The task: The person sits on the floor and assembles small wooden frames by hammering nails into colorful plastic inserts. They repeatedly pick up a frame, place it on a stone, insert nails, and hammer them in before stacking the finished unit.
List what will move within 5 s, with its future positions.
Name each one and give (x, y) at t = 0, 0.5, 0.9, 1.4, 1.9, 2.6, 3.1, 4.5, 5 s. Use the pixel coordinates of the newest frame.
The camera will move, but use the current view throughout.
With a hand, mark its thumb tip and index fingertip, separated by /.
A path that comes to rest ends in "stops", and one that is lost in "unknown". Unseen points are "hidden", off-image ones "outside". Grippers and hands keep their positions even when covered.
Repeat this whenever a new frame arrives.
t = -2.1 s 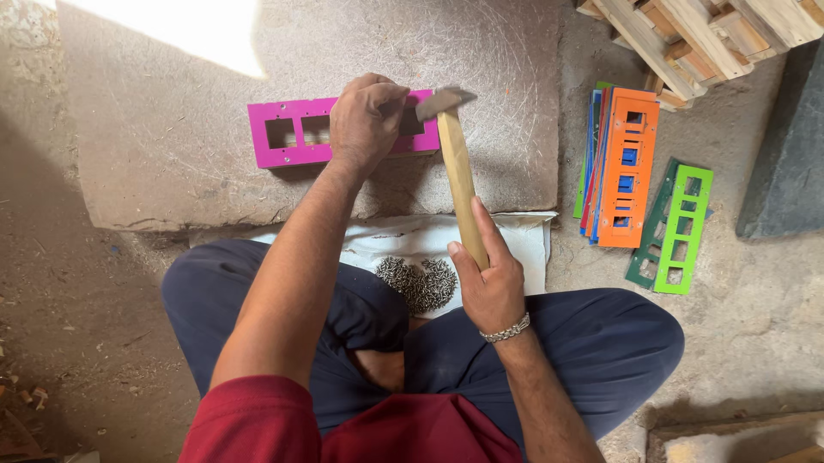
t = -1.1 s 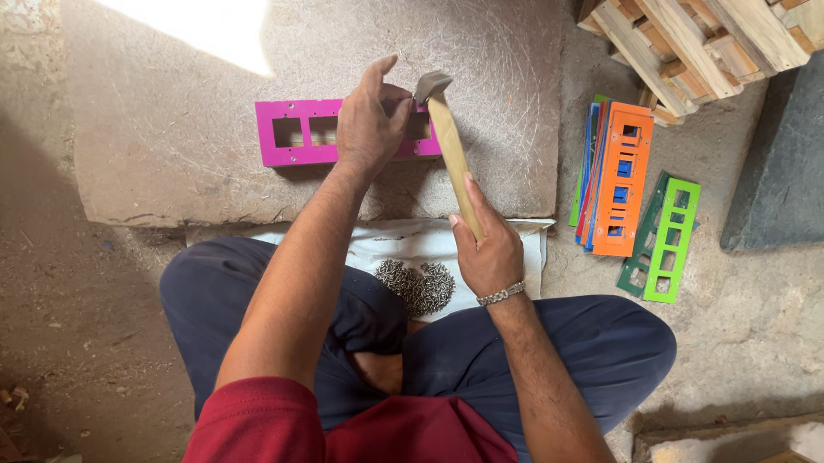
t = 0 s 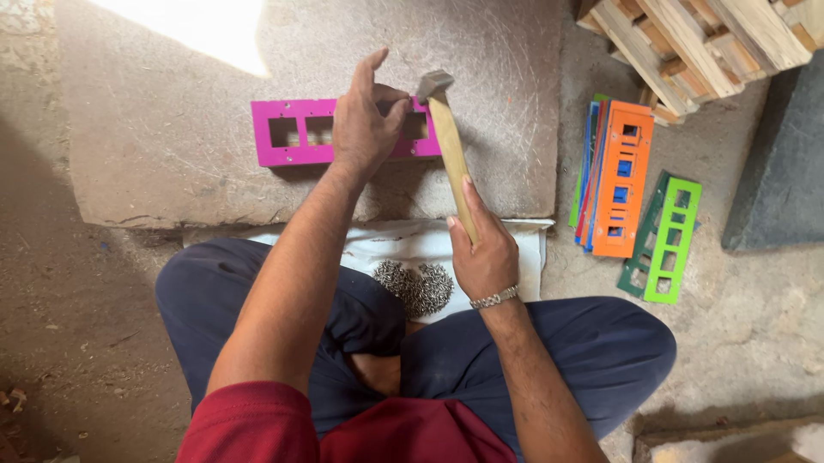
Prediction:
wooden-handled hammer: (452, 152) (444, 151) (475, 151) (467, 156) (449, 149) (455, 145) (460, 149) (491, 252) (506, 277)
left hand: (406, 103)/(382, 49) (404, 102)/(373, 43) (402, 103)/(396, 53) (412, 101)/(410, 101) (404, 97)/(403, 72) (408, 100)/(385, 47) (397, 97)/(370, 38) (381, 115)/(366, 60) (423, 334)/(429, 320)
right hand: (451, 219)/(468, 176) (445, 219)/(464, 176) (459, 221)/(490, 179) (455, 227)/(481, 184) (445, 222)/(467, 179) (449, 218)/(472, 175) (453, 217)/(480, 169) (467, 291)/(501, 249) (487, 301)/(486, 282)

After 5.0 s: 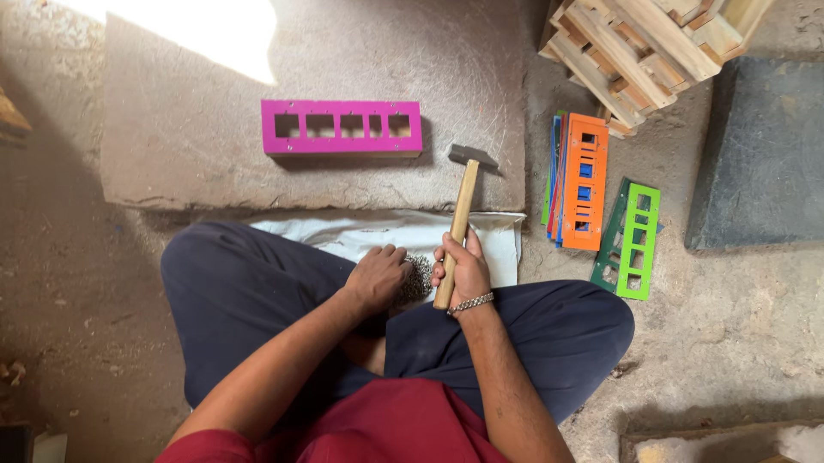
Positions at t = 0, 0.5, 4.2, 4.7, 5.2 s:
wooden-handled hammer: (462, 216) (459, 211) (310, 103) (310, 105) (304, 96)
left hand: (397, 284)/(403, 272) (405, 272)/(401, 272) (288, 87)/(271, 84) unknown
right hand: (446, 234)/(447, 223) (445, 234)/(447, 226) (320, 157)/(322, 114) (323, 162)/(327, 116) (315, 154)/(312, 108)

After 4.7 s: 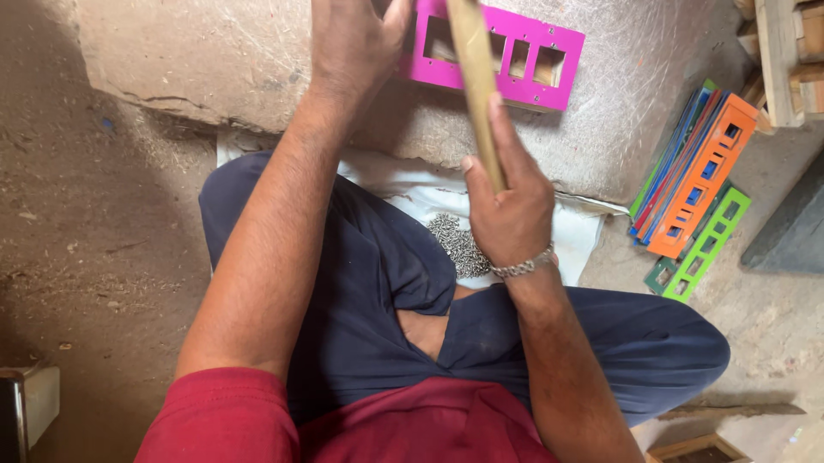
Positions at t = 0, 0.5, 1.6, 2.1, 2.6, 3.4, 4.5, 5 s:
wooden-handled hammer: (475, 71) (488, 67) (492, 1) (502, 79) (581, 205) (558, 189) (573, 175) (529, 164)
wooden frame with magenta plate: hidden hidden (465, 41) (463, 45) (474, 79) outside outside outside
open wooden frame: hidden hidden hidden hidden outside outside outside (821, 78)
right hand: (466, 164)/(499, 100) (469, 160)/(506, 101) (482, 132)/(515, 73) (480, 176)/(520, 122) (560, 232)/(578, 196) (544, 210)/(552, 186) (569, 206)/(556, 186) (510, 193)/(516, 171)

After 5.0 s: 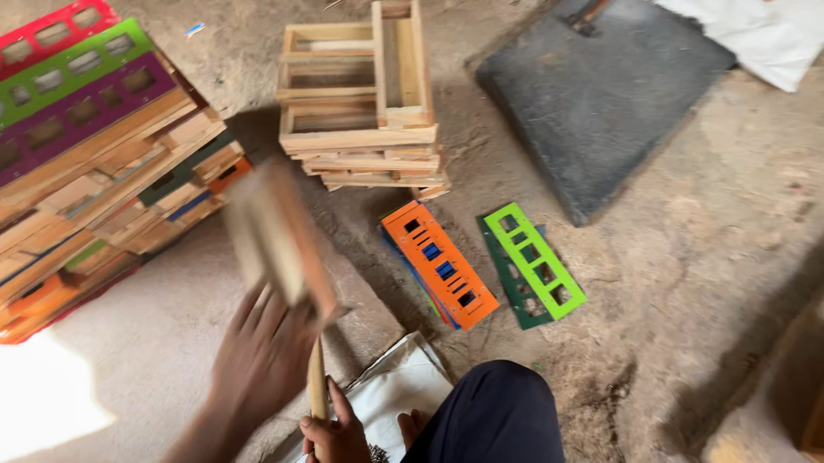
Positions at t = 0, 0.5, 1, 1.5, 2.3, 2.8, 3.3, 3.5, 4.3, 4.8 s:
wooden-handled hammer: (317, 379) (314, 372) (317, 399) (230, 423) outside outside outside outside (321, 376) (317, 367)
open wooden frame: (281, 244) (179, 422) (141, 437) (169, 446) outside (178, 419) (183, 415) (182, 415) (167, 440) (172, 443)
orange plastic plate: (440, 265) (440, 265) (440, 265) (440, 265) (440, 265) (440, 265) (440, 265) (440, 265) (440, 265) (420, 258)
left hand: (301, 326)/(304, 303) (232, 389)/(206, 365) (161, 425)/(148, 412) (173, 424)/(170, 426) (176, 452)/(123, 431) outside outside outside outside outside
right hand: (304, 425)/(328, 383) (307, 415)/(326, 372) (321, 401)/(319, 397) (295, 451)/(298, 383) outside/(330, 404) outside/(326, 415) outside outside (347, 384)/(344, 339) (413, 327)/(438, 267)

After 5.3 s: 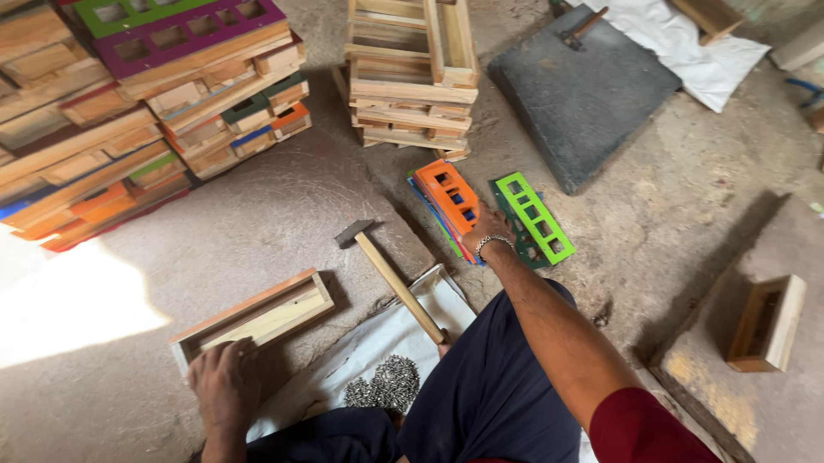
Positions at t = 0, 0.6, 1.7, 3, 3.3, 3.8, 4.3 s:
wooden-handled hammer: (390, 274) (390, 274) (390, 274) (393, 265) (392, 265) (392, 260) (377, 251)
open wooden frame: (252, 322) (255, 329) (264, 322) (269, 304) stops
orange plastic plate: (457, 206) (259, 308) (256, 316) (264, 297) stops
left hand: (255, 356)/(248, 340) (165, 365)/(175, 353) (234, 380)/(171, 331) (414, 395)/(404, 372) (406, 386)/(402, 382) (401, 368)/(397, 366) (202, 383)/(187, 365)
right hand: (463, 240)/(482, 200) (328, 314)/(296, 266) (340, 302)/(285, 258) (411, 337)/(424, 272) (407, 336)/(419, 274) (407, 330)/(418, 272) (328, 286)/(340, 252)

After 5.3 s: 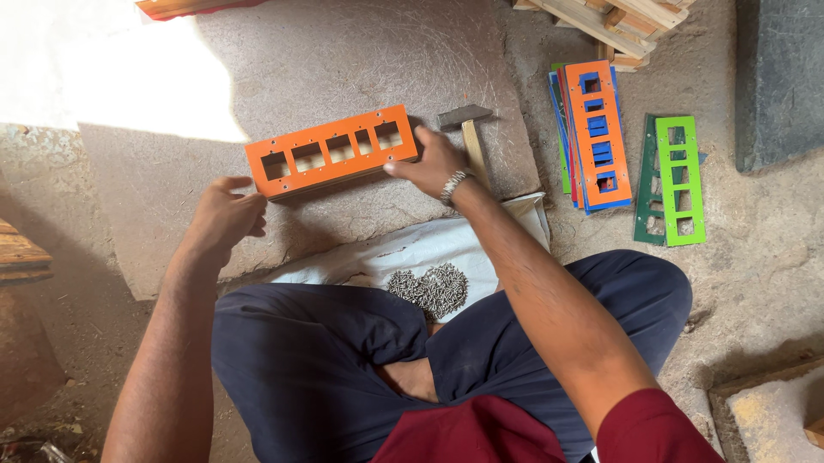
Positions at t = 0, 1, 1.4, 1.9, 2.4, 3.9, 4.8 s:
wooden-handled hammer: (472, 150) (475, 171) (473, 169) (471, 175) (430, 156) (430, 150) (477, 85)
left hand: (260, 201)/(251, 188) (371, 106)/(375, 102) (377, 108)/(377, 109) (381, 114)/(383, 112) (378, 111)/(371, 92) (375, 111)/(345, 72) (356, 98)/(352, 83)
right hand: (392, 169)/(415, 137) (464, 237)/(499, 192) (469, 224)/(494, 190) (469, 203)/(466, 185) (439, 216)/(451, 168) (438, 206)/(449, 159) (441, 178)/(456, 134)

